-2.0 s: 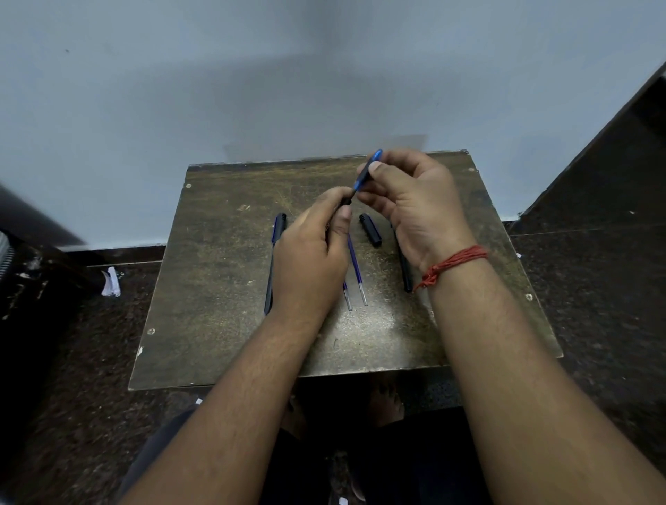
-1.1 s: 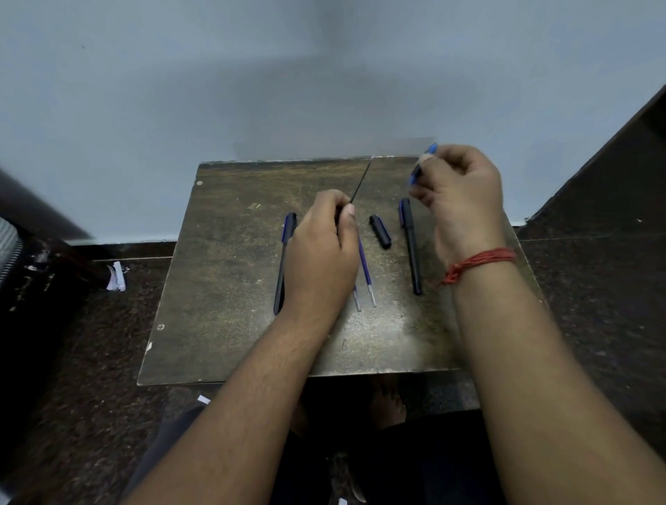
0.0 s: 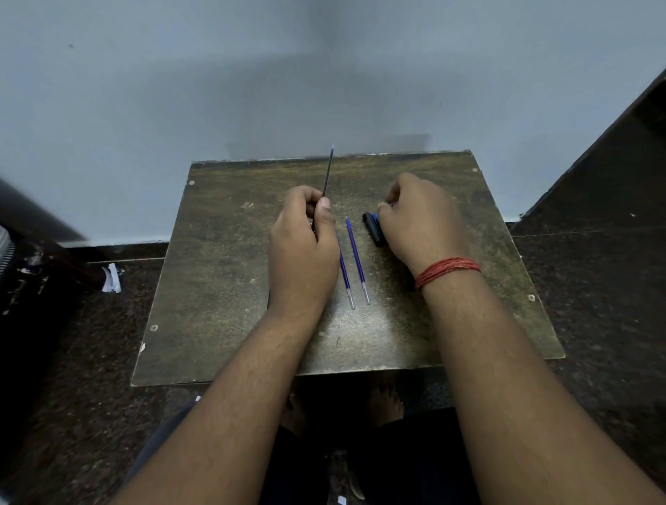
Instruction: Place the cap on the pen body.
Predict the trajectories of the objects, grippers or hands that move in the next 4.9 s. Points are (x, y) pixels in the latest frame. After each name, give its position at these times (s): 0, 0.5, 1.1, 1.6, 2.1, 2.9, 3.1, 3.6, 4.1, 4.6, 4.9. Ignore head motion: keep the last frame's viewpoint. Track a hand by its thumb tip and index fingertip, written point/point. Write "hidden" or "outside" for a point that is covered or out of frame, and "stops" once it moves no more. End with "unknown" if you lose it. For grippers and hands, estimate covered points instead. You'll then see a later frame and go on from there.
black pen barrel: (316, 217) (323, 220) (321, 211) (319, 204) (312, 202) (303, 209) (309, 210) (327, 215) stops
black ink refill: (328, 177) (344, 178) (449, 163) (454, 238) stops
blue ink refill: (357, 260) (357, 260) (357, 260) (357, 260) (357, 260) (353, 246) (373, 210) (409, 154) (391, 159) (363, 181) (356, 180)
left hand: (322, 200)/(326, 203) (335, 202)/(339, 201) (336, 202)/(338, 200) (321, 204)/(324, 185) (314, 202)/(313, 182) (308, 198)/(303, 183) (315, 198)/(310, 185) (341, 203)/(346, 194) (344, 205)/(344, 198) (345, 205)/(347, 199) (340, 204)/(341, 198)
right hand: (388, 196)/(390, 197) (358, 172)/(358, 186) (453, 140)/(444, 148) (444, 214)/(458, 217) (406, 183)/(418, 193) (344, 228)/(368, 238) (371, 195)/(378, 204) (419, 143)/(434, 139) (398, 151)/(409, 145) (378, 158)/(379, 166) (367, 168)/(367, 179)

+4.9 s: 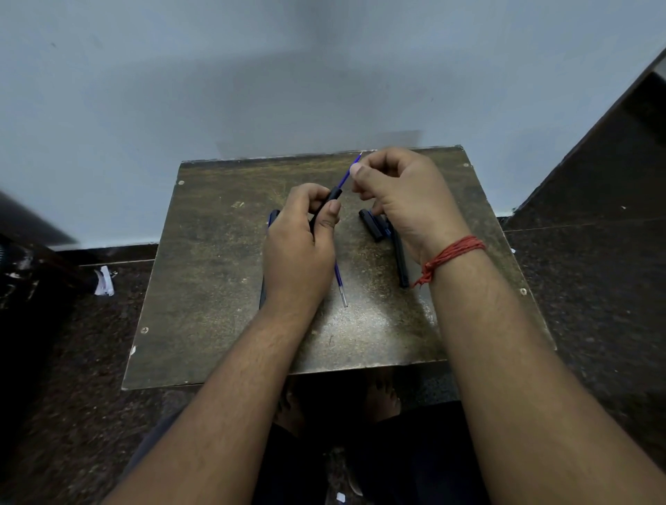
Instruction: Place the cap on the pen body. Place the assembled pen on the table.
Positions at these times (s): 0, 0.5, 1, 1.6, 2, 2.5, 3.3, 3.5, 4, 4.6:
blue-tipped pen grip section: (382, 224) (373, 216) (375, 186) (396, 143) (371, 156) (346, 176) (353, 179) (348, 177) (350, 176) (353, 182)
right hand: (356, 165)/(357, 175) (370, 208)/(384, 206) (380, 187)/(380, 196) (399, 142)/(402, 143) (373, 157)/(375, 158) (345, 178)/(345, 172) (339, 164)/(354, 182) (358, 158)/(350, 163) (356, 169)/(348, 163) (355, 161)/(363, 173)

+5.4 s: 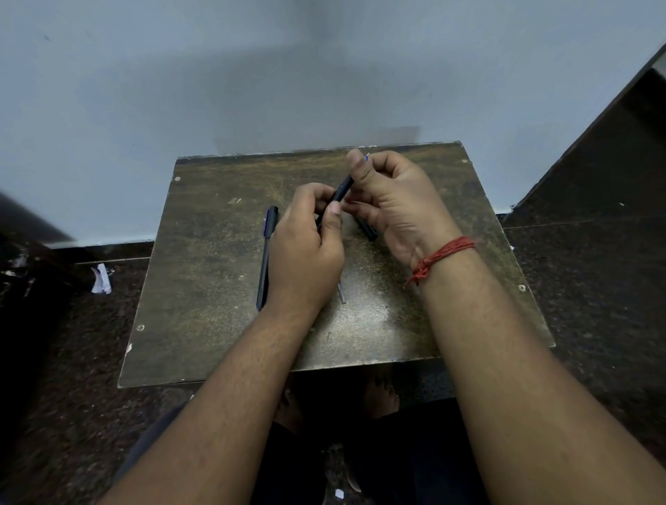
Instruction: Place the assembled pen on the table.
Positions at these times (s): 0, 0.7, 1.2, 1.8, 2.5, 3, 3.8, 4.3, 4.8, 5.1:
black pen barrel: (324, 212) (336, 199) (322, 209) (301, 200) (318, 205) (314, 206) (348, 199) (391, 233) (390, 253) (389, 258)
blue-tipped pen grip section: (351, 178) (355, 174) (356, 181) (330, 160) (353, 170) hidden hidden hidden hidden hidden
black pen cap with blue clip: (366, 227) (366, 227) (366, 227) (355, 216) (399, 137) (353, 161) (369, 134) (385, 181) (382, 202) (379, 204)
left hand: (334, 202)/(334, 195) (329, 198)/(338, 205) (333, 199)/(329, 211) (307, 191)/(309, 201) (326, 197)/(324, 208) (321, 199)/(320, 211) (350, 201)/(342, 200) (297, 191)/(297, 190) (259, 189)/(258, 186) (256, 194)/(253, 192)
right hand: (349, 158)/(359, 170) (358, 160)/(358, 161) (361, 164)/(372, 174) (358, 212)/(363, 207) (401, 140)/(403, 136) (358, 167)/(365, 150) (356, 150)/(377, 112) (389, 190)/(395, 165) (390, 208)/(396, 194) (386, 202)/(395, 189)

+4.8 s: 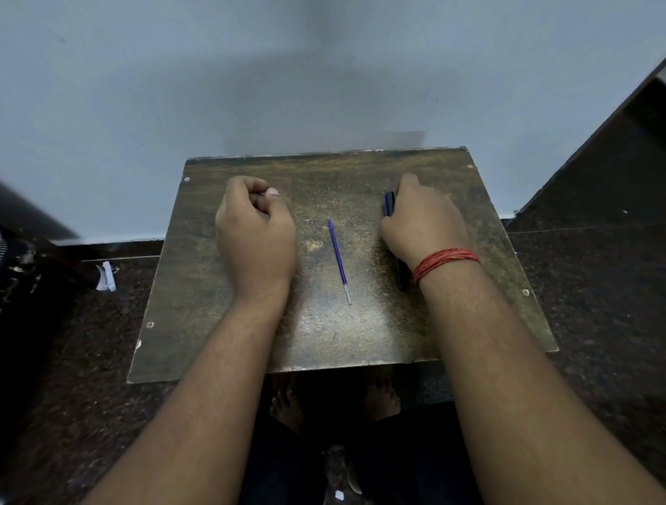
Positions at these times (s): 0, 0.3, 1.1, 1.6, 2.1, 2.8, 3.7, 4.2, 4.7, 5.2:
black pen barrel: hidden hidden (284, 214) (345, 211) (334, 210) (320, 199) (300, 200) (329, 207) (337, 206) (347, 205)
black pen cap with blue clip: hidden hidden (288, 194) (366, 179) (360, 172) (410, 164) (365, 232) stops
blue-tipped pen grip section: hidden hidden hidden hidden hidden (337, 177) (310, 171) (345, 175) (350, 178) (362, 171)
left hand: (269, 190)/(268, 188) (266, 195)/(262, 193) (287, 197)/(283, 204) (347, 199)/(351, 208) (344, 189)/(352, 207) (324, 194)/(330, 217) (300, 190)/(313, 209) (328, 207)/(336, 205) (326, 208)/(348, 228) (330, 199)/(354, 220)
right hand: (397, 211)/(403, 198) (392, 205)/(402, 192) (345, 192)/(352, 182) (364, 155)/(364, 170) (354, 160)/(348, 174) (407, 147)/(400, 163) (364, 186)/(374, 194) (332, 178)/(336, 188) (340, 181)/(341, 181) (356, 179)/(348, 171)

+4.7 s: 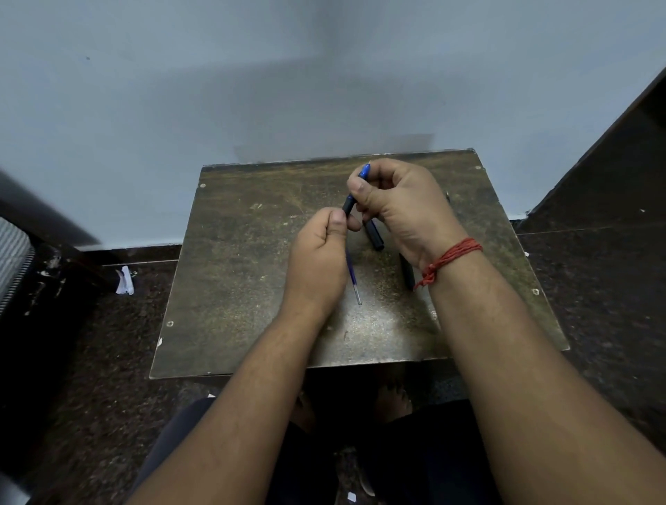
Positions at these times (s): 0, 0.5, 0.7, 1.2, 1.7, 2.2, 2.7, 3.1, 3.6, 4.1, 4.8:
black pen barrel: (347, 208) (353, 207) (351, 199) (350, 204) (351, 200) (351, 201) (352, 202) (354, 202) stops
blue-tipped pen grip section: (359, 181) (370, 174) (366, 170) (371, 171) (369, 164) (370, 168) (373, 168) (375, 170) (378, 169) (377, 170) (393, 156)
left hand: (336, 210)/(357, 230) (340, 202)/(363, 222) (342, 196)/(363, 217) (343, 210)/(355, 205) (345, 205)/(350, 210) (344, 206)/(347, 216) (346, 207)/(350, 216) (347, 207)/(351, 217) (349, 208)/(353, 217) (349, 209)/(353, 217) (350, 211)/(359, 208)
right hand: (349, 185)/(350, 185) (365, 182)/(357, 175) (362, 170)/(361, 161) (378, 176)/(369, 161) (374, 173)/(379, 153) (372, 178)/(369, 163) (367, 167)/(368, 163) (364, 170)/(370, 163) (380, 175)/(373, 155) (377, 172)/(375, 160) (393, 164)/(387, 149)

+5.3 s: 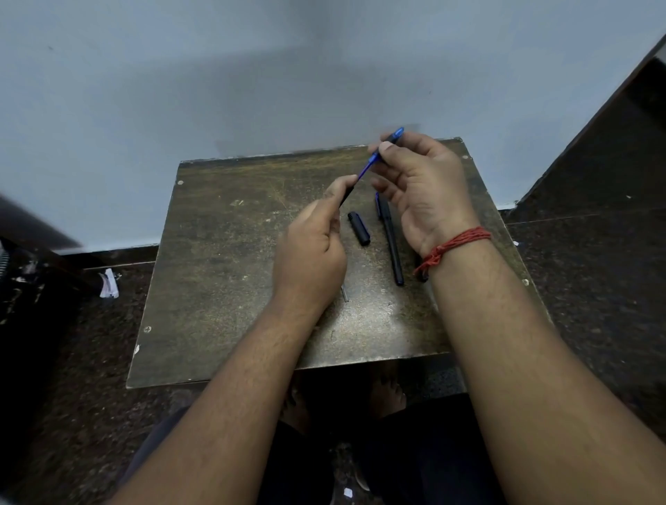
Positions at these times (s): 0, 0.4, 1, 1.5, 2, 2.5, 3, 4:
black pen barrel: (344, 196) (335, 192) (286, 182) (304, 185) (339, 195) (330, 192) (317, 187) (266, 184)
blue-tipped pen grip section: (386, 146) (419, 135) (337, 214) (343, 230) stops
blue ink refill: (362, 172) (352, 164) (292, 145) (316, 150) (361, 166) (436, 162) (435, 200) (447, 222)
blue ink refill: (343, 293) (343, 293) (343, 293) (343, 293) (343, 293) (343, 293) (343, 293) (335, 259)
left hand: (328, 218)/(351, 171) (318, 219)/(339, 170) (282, 200)/(287, 158) (298, 205)/(308, 161) (324, 213)/(344, 170) (318, 208)/(333, 170) (305, 203)/(317, 164) (261, 191)/(268, 178)
right hand: (381, 149)/(382, 140) (413, 132)/(419, 129) (330, 210)/(339, 201) (341, 154)/(344, 173) (363, 150)/(358, 164) (446, 126)/(432, 130) (431, 185)/(438, 189) (330, 215)/(335, 221)

